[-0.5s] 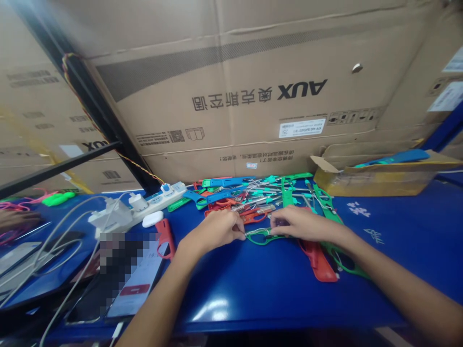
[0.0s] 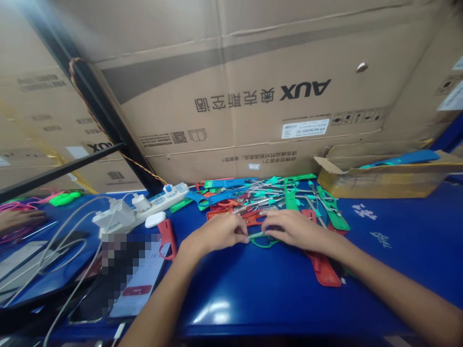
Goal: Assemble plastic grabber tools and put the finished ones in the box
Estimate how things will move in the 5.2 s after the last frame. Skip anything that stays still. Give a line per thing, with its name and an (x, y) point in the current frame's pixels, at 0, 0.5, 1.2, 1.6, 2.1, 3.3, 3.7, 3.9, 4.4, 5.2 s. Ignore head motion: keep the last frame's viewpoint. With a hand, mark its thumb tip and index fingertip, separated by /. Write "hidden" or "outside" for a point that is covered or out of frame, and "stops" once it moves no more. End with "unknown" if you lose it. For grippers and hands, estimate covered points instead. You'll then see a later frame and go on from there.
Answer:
left hand: (247, 240)/(247, 239) (248, 241)/(248, 240) (249, 238)/(263, 234) (249, 238)/(263, 236) (250, 237)/(263, 235) (248, 239)/(260, 235) (248, 239)/(259, 236) (248, 239)/(259, 235) (246, 239)/(262, 223) (248, 237)/(263, 231)
right hand: (265, 231)/(261, 234) (269, 232)/(267, 238) (277, 226)/(275, 229) (277, 225)/(275, 229) (280, 223)/(280, 229) (280, 227)/(275, 228) (281, 225)/(283, 233) (281, 228)/(281, 234) (267, 218)/(265, 220) (272, 224)/(264, 223)

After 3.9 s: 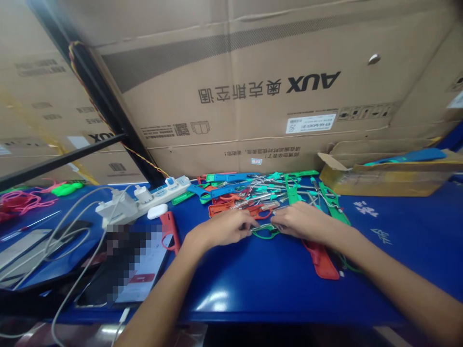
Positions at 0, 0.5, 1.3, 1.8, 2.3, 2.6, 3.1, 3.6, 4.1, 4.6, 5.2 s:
left hand: (249, 234)/(261, 230) (248, 234)/(264, 219) (249, 232)/(264, 226) (249, 232)/(262, 230) (250, 232)/(262, 229) (250, 232)/(260, 233) (248, 230)/(262, 230) (251, 234)/(261, 229) (256, 240)/(260, 234) (263, 232)/(260, 232) (243, 202)/(238, 204)
right hand: (282, 223)/(282, 229) (269, 214)/(266, 215) (274, 219)/(265, 218) (267, 223)/(269, 229) (265, 227)/(269, 229) (264, 232)/(262, 228) (269, 231)/(260, 227) (272, 232)/(263, 226) (269, 243)/(267, 235) (277, 216)/(271, 206) (320, 185)/(317, 187)

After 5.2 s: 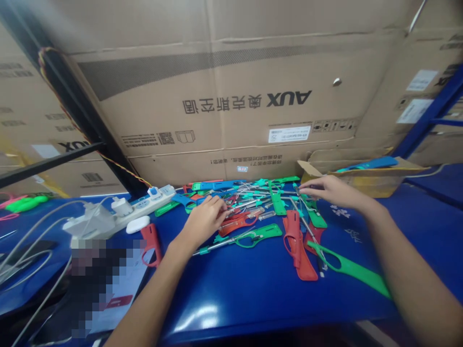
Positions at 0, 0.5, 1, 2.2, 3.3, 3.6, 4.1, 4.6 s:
small mint-green trigger piece: (220, 238) (218, 237) hidden (236, 223) (247, 242) stops
left hand: (229, 210)/(224, 213) (224, 236)/(217, 236) (220, 241)/(213, 241) (240, 214)/(241, 219) (241, 245)/(238, 245) (245, 247)/(238, 245) stops
right hand: (300, 192)/(298, 193) (286, 206)/(285, 206) (269, 254)/(258, 240) (264, 240)/(265, 240) (257, 242)/(262, 244) stops

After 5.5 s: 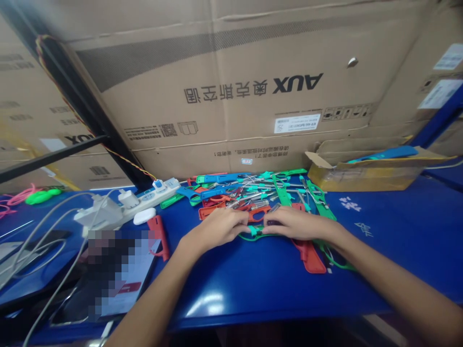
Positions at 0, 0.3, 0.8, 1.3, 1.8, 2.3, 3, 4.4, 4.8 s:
right hand: (261, 231)/(268, 235) (261, 232)/(266, 235) (263, 235)/(269, 235) (262, 235)/(264, 235) (260, 235)/(262, 234) (260, 234)/(264, 234) (262, 231)/(267, 228) (262, 231)/(273, 226) (263, 228)/(267, 226)

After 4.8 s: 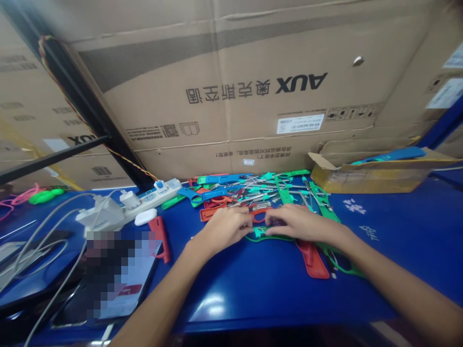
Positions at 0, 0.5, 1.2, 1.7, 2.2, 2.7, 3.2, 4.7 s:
green grabber body with metal rod: (256, 234) (257, 234) (258, 237) (257, 238) (259, 241) (258, 238) (258, 238) (251, 277)
small mint-green trigger piece: (258, 232) (259, 231) (259, 234) (258, 237) (259, 238) (260, 236) (260, 236) (259, 260)
left hand: (252, 229)/(248, 231) (252, 229)/(250, 231) (253, 231)/(250, 234) (248, 218)/(247, 222) (243, 229)/(241, 230) (238, 234)/(239, 236) (240, 234)/(240, 234) (238, 260)/(239, 262)
right hand: (265, 231)/(269, 229) (270, 229)/(271, 235) (260, 216)/(257, 215) (285, 198)/(282, 197) (315, 186)/(315, 188) (279, 248)/(278, 237) (278, 248)/(280, 236) (253, 235)/(251, 235)

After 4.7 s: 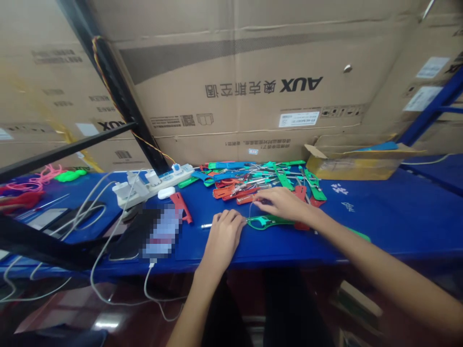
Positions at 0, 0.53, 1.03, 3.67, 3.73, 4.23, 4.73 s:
left hand: (246, 221)/(246, 224) (242, 222)/(252, 216) (242, 220)/(250, 206) (281, 218)/(285, 226) (281, 193)/(286, 195) (276, 193)/(285, 196) (288, 179)/(286, 177)
right hand: (258, 203)/(256, 205) (282, 207)/(272, 198) (283, 295)/(271, 296) (354, 189)/(351, 191) (347, 188)/(345, 188) (339, 184)/(336, 181) (334, 163)/(333, 174)

